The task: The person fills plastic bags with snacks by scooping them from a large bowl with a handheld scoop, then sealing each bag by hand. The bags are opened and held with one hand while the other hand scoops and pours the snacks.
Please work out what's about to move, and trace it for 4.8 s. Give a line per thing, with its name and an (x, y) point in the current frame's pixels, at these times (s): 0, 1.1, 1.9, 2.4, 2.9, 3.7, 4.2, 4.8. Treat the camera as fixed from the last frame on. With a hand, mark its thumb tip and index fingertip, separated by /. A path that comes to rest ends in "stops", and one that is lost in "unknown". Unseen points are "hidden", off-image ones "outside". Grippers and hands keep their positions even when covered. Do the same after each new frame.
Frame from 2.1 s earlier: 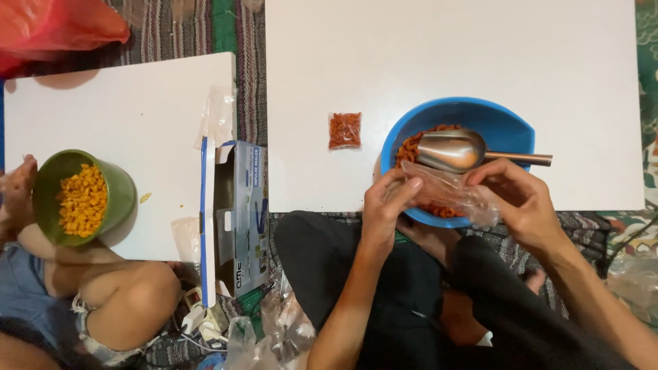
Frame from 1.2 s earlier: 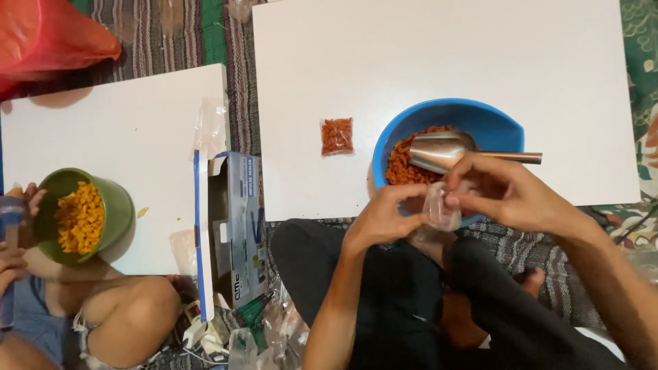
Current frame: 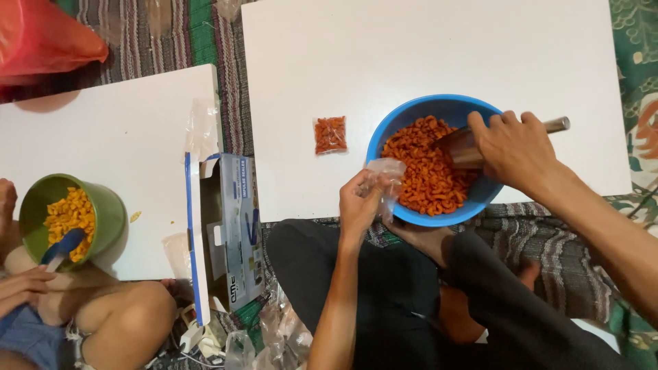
clear plastic bag: (386, 183) (376, 176) (419, 175) (419, 174) (416, 175) (411, 162) (445, 155) (458, 165)
metal scoop: (471, 147) (448, 153) (476, 131) (471, 133) (473, 129) (457, 162) stops
left hand: (390, 182)/(386, 184) (381, 172)/(380, 165) (419, 180)/(418, 157) (421, 184)/(415, 154) (419, 183)/(417, 156) (409, 162)/(410, 147) (422, 196)/(406, 136) (414, 172)/(416, 163)
right hand: (490, 152)/(485, 126) (462, 134)/(447, 129) (490, 91)/(485, 83) (483, 89)/(483, 91) (475, 91)/(490, 83) (444, 189)/(453, 131) (459, 162)/(457, 152) (466, 174)/(468, 132)

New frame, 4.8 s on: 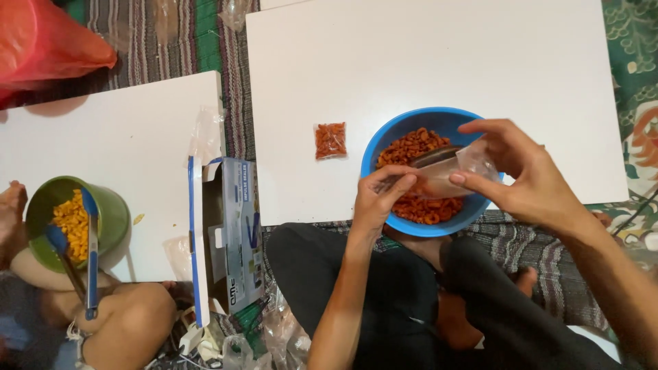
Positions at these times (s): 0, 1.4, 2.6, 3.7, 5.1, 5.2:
clear plastic bag: (452, 173) (423, 175) (382, 176) (381, 169) (408, 180) (406, 178)
metal scoop: (444, 161) (444, 161) (451, 167) (457, 159) (464, 151) (458, 163)
left hand: (410, 179)/(412, 171) (415, 172)/(415, 168) (385, 194)/(370, 150) (371, 180)/(380, 163) (398, 184)/(403, 155) (396, 184)/(402, 155)
right hand: (460, 181)/(462, 141) (438, 177)/(435, 164) (474, 156)/(484, 141) (473, 140)/(483, 132) (483, 158)/(499, 115) (474, 173)/(485, 134)

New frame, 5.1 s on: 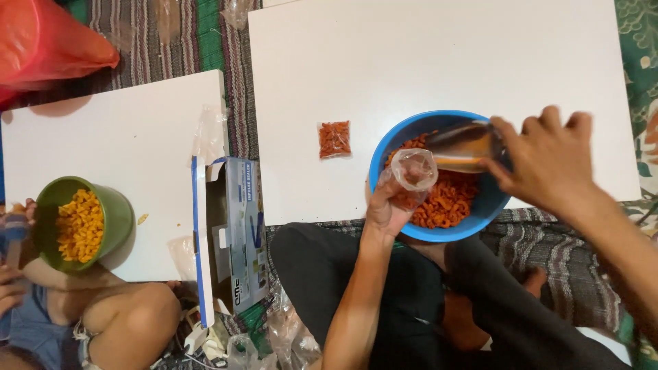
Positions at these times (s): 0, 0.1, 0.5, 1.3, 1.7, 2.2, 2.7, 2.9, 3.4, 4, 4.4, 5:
clear plastic bag: (411, 178) (409, 176) (437, 173) (439, 150) (453, 157) (450, 154) (445, 163) (406, 158) (394, 180) (394, 182) (381, 184) (425, 186)
metal scoop: (469, 147) (463, 160) (479, 176) (479, 176) (479, 176) (479, 176) (479, 176) (459, 168) (465, 152) (445, 165) (458, 162) (494, 148)
left hand: (401, 182)/(406, 153) (399, 182)/(405, 152) (399, 183)/(422, 149) (423, 176)/(422, 173) (432, 182)/(431, 174) (421, 177)/(417, 164) (403, 172)/(407, 164) (371, 168)/(378, 164) (372, 185)/(368, 183) (377, 189)/(375, 176) (370, 188)/(382, 167) (408, 185)/(414, 167)
right hand: (488, 155)/(505, 109) (480, 169)/(490, 129) (447, 187)/(439, 167) (452, 198)/(448, 169) (445, 200)/(444, 170) (447, 194)/(445, 175) (430, 215)/(429, 168) (457, 181)/(459, 151) (479, 129)/(481, 115) (458, 143)/(449, 138) (477, 141)/(472, 131) (545, 118)/(535, 94)

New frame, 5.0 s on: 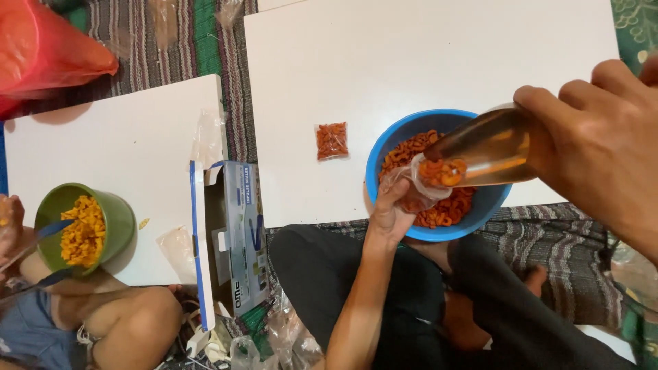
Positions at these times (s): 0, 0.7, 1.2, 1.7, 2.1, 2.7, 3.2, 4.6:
clear plastic bag: (424, 185) (416, 185) (429, 183) (448, 179) (446, 183) (456, 167) (471, 164) (452, 186)
metal scoop: (491, 147) (494, 142) (455, 153) stops
left hand: (406, 185)/(412, 167) (403, 192)/(409, 161) (421, 193)/(422, 163) (428, 197)/(436, 163) (426, 193)/(437, 151) (424, 180)/(420, 162) (431, 180)/(427, 167) (425, 186)/(421, 166)
right hand: (542, 116)/(532, 92) (537, 126)/(541, 85) (448, 226)/(456, 147) (469, 196)/(461, 182) (487, 239)/(486, 124) (453, 199)/(450, 153) (455, 193)/(444, 164) (483, 181)/(472, 158)

